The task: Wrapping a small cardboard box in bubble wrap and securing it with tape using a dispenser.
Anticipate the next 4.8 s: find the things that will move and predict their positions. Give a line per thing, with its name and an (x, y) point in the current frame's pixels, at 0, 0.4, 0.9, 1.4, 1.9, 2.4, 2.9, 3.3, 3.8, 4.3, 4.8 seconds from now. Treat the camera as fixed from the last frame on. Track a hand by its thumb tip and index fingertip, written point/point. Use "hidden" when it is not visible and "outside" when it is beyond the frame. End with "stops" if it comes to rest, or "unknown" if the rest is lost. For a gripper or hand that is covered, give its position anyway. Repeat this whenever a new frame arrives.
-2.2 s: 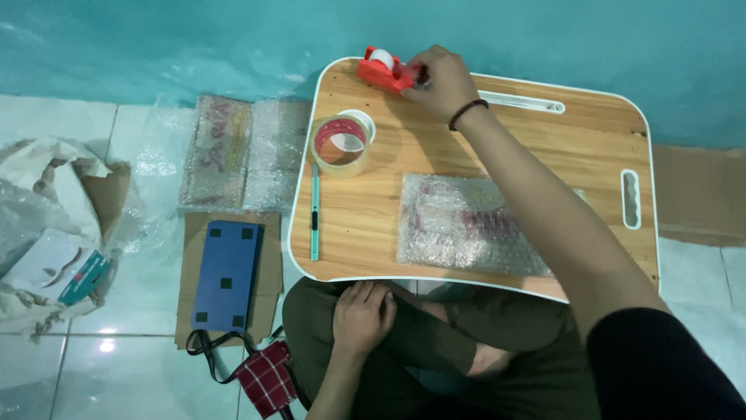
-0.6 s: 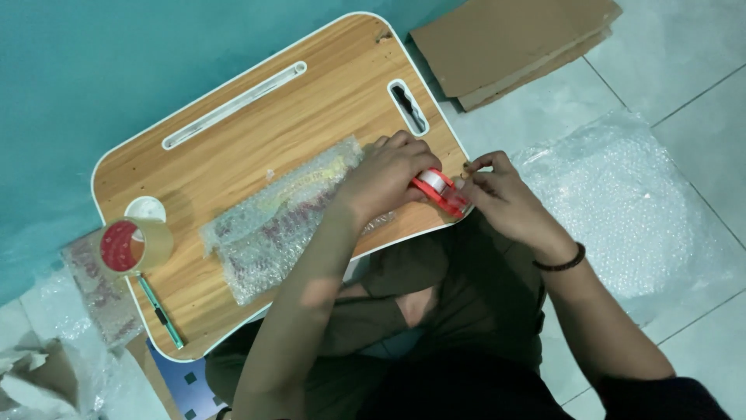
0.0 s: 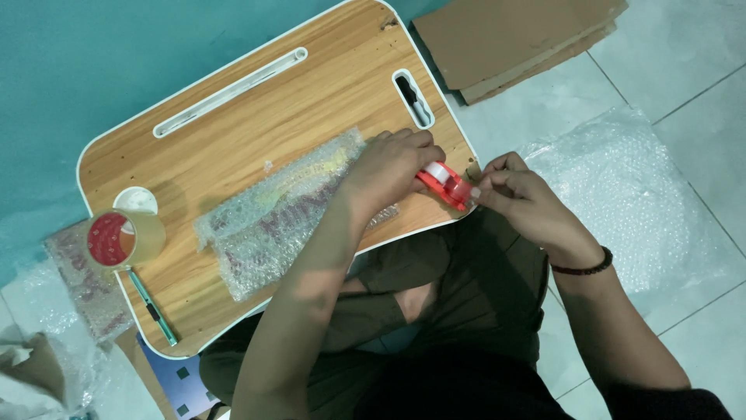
red tape dispenser: (444, 186) (447, 185) (445, 187) (444, 187) (443, 186) (443, 186) (445, 187) (445, 186) (445, 185) (451, 182) (378, 126)
left hand: (425, 193)/(441, 163) (425, 194)/(441, 162) (424, 194)/(440, 163) (425, 196)/(438, 167) (425, 194)/(439, 164) (424, 194)/(437, 165) (424, 193)/(438, 164) (423, 191)/(439, 164) (423, 190)/(439, 163) (425, 185)/(446, 128) (336, 343)/(339, 320)
right hand: (476, 190)/(477, 207) (478, 203)/(487, 221) (467, 207)/(479, 217) (487, 205)/(493, 218) (467, 178)/(478, 153) (474, 194)/(492, 162) (473, 209)/(492, 176) (465, 206)/(485, 178) (484, 216)/(515, 190) (454, 199)/(510, 176) (423, 140)/(476, 100)

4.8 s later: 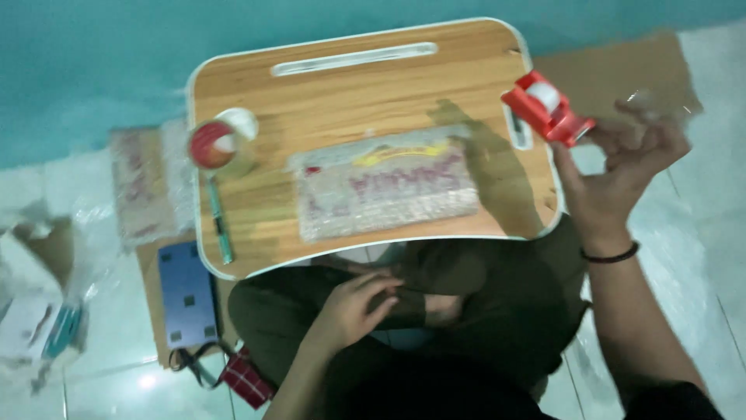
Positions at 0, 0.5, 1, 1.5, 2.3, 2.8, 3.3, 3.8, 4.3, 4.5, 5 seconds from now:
red tape dispenser: (545, 111) (266, 75) (222, 82) (213, 77) stops
bubble wrap sheet around a printed box: (385, 184) (385, 184) (385, 184) (385, 184) (389, 183) (386, 185) (379, 188) (380, 187) (357, 181) stops
small strip of clear tape: hidden hidden hidden hidden hidden hidden hidden (450, 161) (436, 173) (431, 176) (415, 267)
left hand: (390, 302)/(399, 282) (301, 314)/(294, 302) (295, 318)/(293, 310) (296, 316)/(292, 307) (360, 150)/(358, 148) (360, 170)/(360, 159) (404, 184)/(402, 150) (411, 193)/(406, 158) (441, 194)/(434, 182) (440, 191)/(441, 194) (416, 277)/(423, 278)
right hand: (553, 143)/(645, 115) (313, 79)/(300, 6) (260, 88)/(231, 30) (327, 56)/(310, 1) (446, 133)/(416, 107) (450, 146)/(419, 121) (457, 153)/(439, 126) (461, 160)/(489, 96) (479, 188)/(512, 119) (469, 197)/(497, 134) (473, 207)/(503, 159)

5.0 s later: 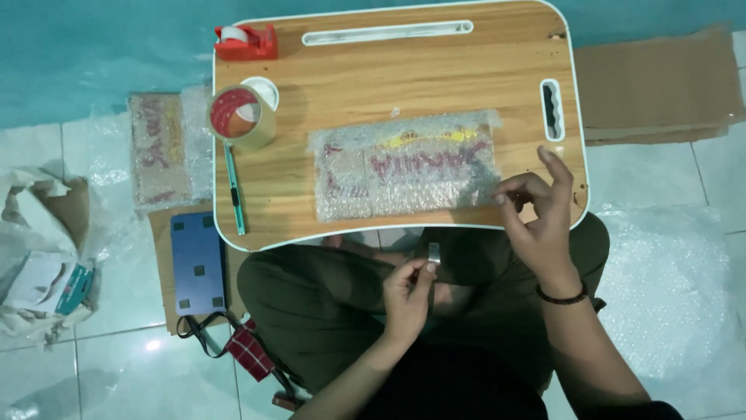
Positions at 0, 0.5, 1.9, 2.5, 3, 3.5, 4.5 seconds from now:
small strip of clear tape: (434, 253) (437, 226) hidden hidden hidden hidden hidden
left hand: (434, 263)/(440, 264) (435, 238)/(443, 237) (455, 251)/(457, 239) (461, 239)/(462, 232) (461, 241)/(464, 246) (453, 236)/(456, 235) (383, 182)/(385, 164)
right hand: (501, 196)/(541, 148) (473, 233)/(478, 208) (512, 249)/(471, 213) (505, 250)/(468, 231) (497, 230)/(496, 230) (475, 241)/(459, 219) (477, 104)/(481, 48)

